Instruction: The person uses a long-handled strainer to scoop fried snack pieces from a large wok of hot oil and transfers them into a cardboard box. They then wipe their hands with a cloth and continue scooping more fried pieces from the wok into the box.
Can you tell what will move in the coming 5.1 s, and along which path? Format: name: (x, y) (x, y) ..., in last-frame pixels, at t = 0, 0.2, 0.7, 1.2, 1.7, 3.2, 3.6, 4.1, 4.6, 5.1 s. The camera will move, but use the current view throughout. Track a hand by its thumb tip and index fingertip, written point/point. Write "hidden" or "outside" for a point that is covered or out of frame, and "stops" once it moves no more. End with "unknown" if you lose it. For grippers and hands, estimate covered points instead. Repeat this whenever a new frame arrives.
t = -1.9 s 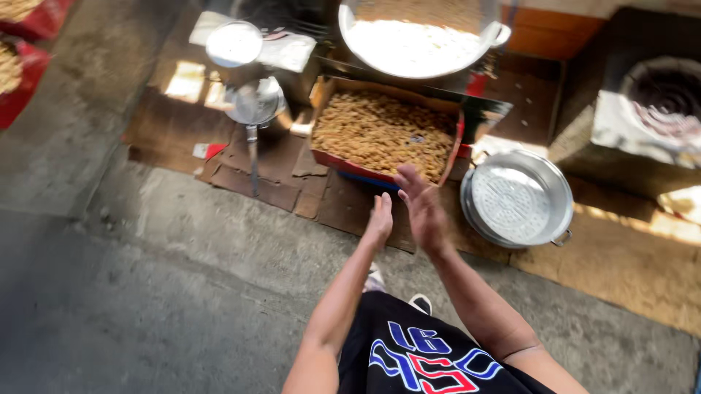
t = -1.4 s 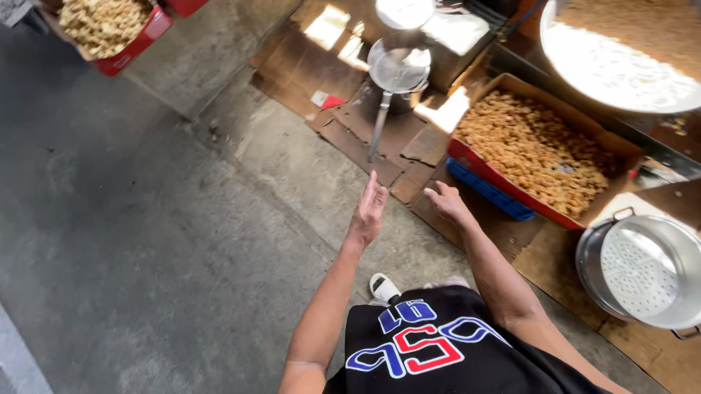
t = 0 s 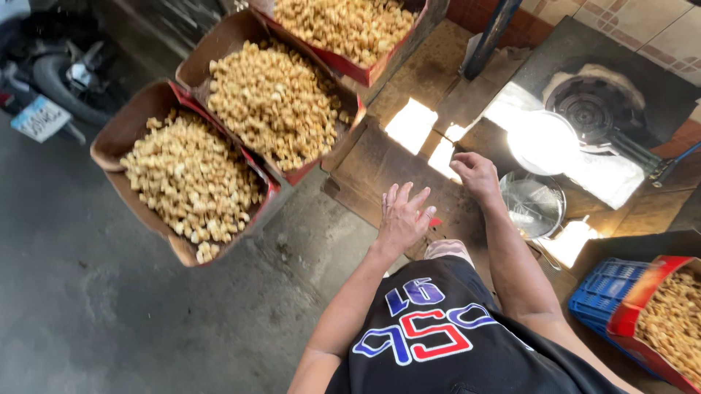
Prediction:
white cloth: hidden hidden outside (441, 13) outside outside outside outside outside outside
left hand: (433, 213)/(427, 191) (426, 173)/(420, 155) (417, 136)/(409, 125) (417, 106)/(408, 98) (410, 75)/(425, 67) outside outside outside outside outside
right hand: (455, 165)/(457, 159) (463, 100)/(464, 98) (440, 13)/(443, 16) (413, 39)/(421, 45) (461, 77)/(453, 68) outside outside outside outside outside

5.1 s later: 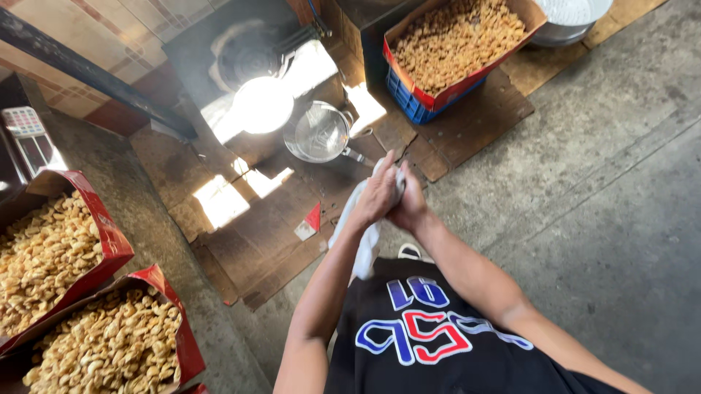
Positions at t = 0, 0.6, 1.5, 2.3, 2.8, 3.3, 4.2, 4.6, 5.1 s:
white cloth: (364, 213) (391, 187) (380, 163) (413, 185) (377, 172) (393, 149) (394, 151) (372, 150) (369, 150)
left hand: (396, 174)/(393, 153) (365, 159)/(361, 144) (393, 165)/(389, 148) (400, 174)/(394, 152) (402, 166)/(392, 145) (370, 159)/(368, 141) (415, 156)/(388, 151) (364, 148)/(385, 139) (362, 144)/(371, 138)
right hand: (402, 166)/(374, 163) (428, 163)/(397, 174) (406, 165)/(386, 156) (431, 164)/(404, 163) (385, 164)/(383, 162) (402, 130)/(382, 132) (430, 122)/(412, 124) (444, 131)/(398, 120) (418, 136)/(384, 130)

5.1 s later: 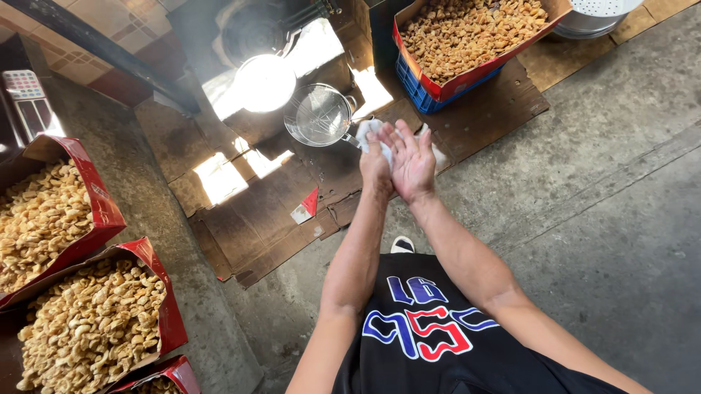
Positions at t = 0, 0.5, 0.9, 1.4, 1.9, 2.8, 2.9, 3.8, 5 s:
white cloth: (378, 140) (392, 152) (400, 142) (424, 138) (395, 140) (373, 185) (388, 197) (395, 202) (384, 188)
long-handled wire strainer: (336, 129) (336, 129) (336, 129) (336, 129) (336, 129) (326, 148) (324, 148) (331, 146) (328, 140)
left hand: (372, 133)/(381, 128) (427, 164)/(402, 143) (346, 139)/(375, 114) (393, 156)/(393, 155) (361, 167)/(361, 167) (351, 161)/(356, 167) (350, 161)/(354, 167) (356, 157)/(361, 163) (367, 160)/(371, 169)
right hand: (431, 131)/(396, 121) (425, 120)/(397, 120) (395, 145)/(389, 136) (455, 119)/(428, 113) (405, 131)/(393, 128) (376, 180)/(378, 175) (388, 190)/(390, 188) (387, 196)/(390, 190) (375, 179)/(378, 174)

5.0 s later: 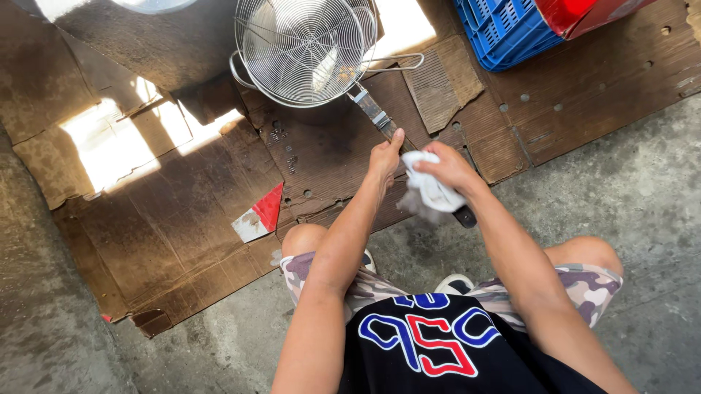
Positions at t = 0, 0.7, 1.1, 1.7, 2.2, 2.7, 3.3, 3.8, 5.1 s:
white cloth: (430, 186) (456, 211) (420, 179) (414, 157) (448, 194) (428, 172) (428, 128) (436, 106) (381, 146)
long-handled wire strainer: (337, 74) (340, 76) (333, 86) (335, 80) (338, 69) (340, 77) (331, 87) (331, 87) (319, 92)
left hand: (399, 130)/(404, 147) (404, 130)/(408, 145) (393, 132)/(401, 142) (395, 124)/(403, 139) (398, 124)/(403, 144) (396, 127)/(408, 142) (446, 152)/(443, 119) (423, 120)/(418, 102) (365, 140)/(376, 141)
right hand: (417, 167)/(422, 157) (441, 191)/(445, 174) (412, 169)/(416, 151) (414, 124)/(417, 132) (445, 192)/(447, 182) (433, 176)/(432, 165) (437, 149)/(438, 127) (453, 104)/(427, 101) (383, 147)/(380, 157)

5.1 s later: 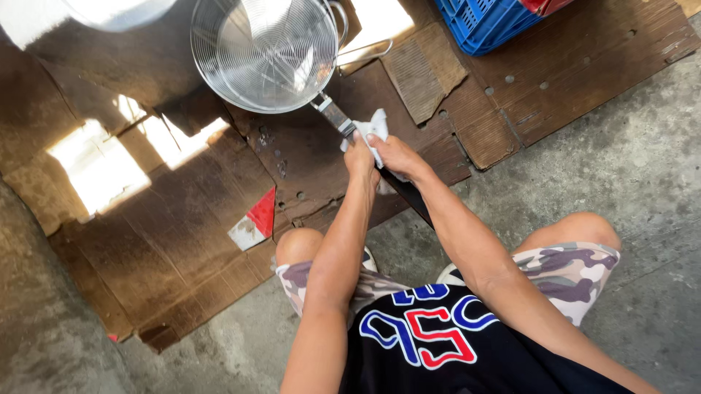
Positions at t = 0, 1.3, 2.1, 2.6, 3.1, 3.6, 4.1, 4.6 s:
white cloth: (370, 137) (398, 161) (426, 182) (468, 189) (397, 85) (103, 120) outside outside
long-handled wire strainer: (303, 85) (315, 82) (320, 74) (318, 77) (284, 51) stops
left hand: (355, 131)/(366, 132) (366, 129)/(377, 133) (371, 124)/(382, 128) (378, 120)/(389, 126) (396, 96)/(394, 83) (125, 149)/(127, 137) outside outside
right hand: (372, 137)/(370, 148) (388, 166)/(390, 170) (414, 187)/(415, 189) (460, 190)/(461, 192) (421, 100)/(408, 101) (53, 128)/(89, 134) outside outside

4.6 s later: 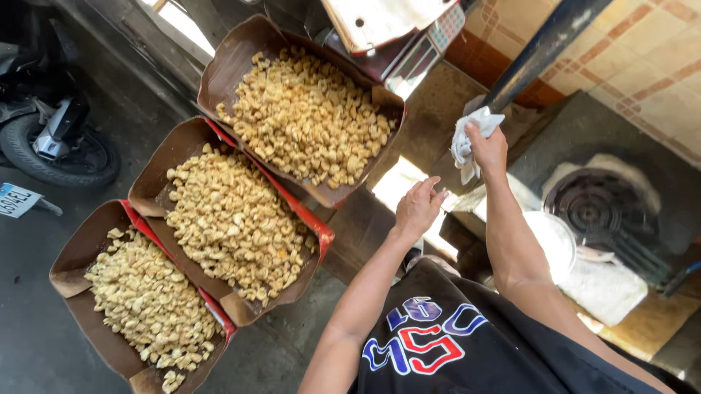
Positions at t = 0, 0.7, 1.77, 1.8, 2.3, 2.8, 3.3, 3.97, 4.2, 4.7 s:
white cloth: (471, 137) outside outside outside hidden hidden hidden hidden hidden hidden
long-handled wire strainer: (522, 315) (522, 315) (522, 315) (522, 315) (522, 315) (498, 278) (507, 293) outside outside outside
left hand: (445, 196)/(436, 181) (418, 119)/(433, 117) (556, 290)/(553, 284) (551, 291)/(549, 284) (479, 311)/(498, 304) (458, 302)/(468, 294) (469, 318)/(478, 309) outside outside outside
right hand: (470, 128)/(478, 125) (432, 119)/(429, 105) (605, 379)/(586, 343) (593, 376)/(579, 348) (469, 346)/(491, 351) (451, 329)/(474, 335) (450, 341)/(456, 346) outside outside outside

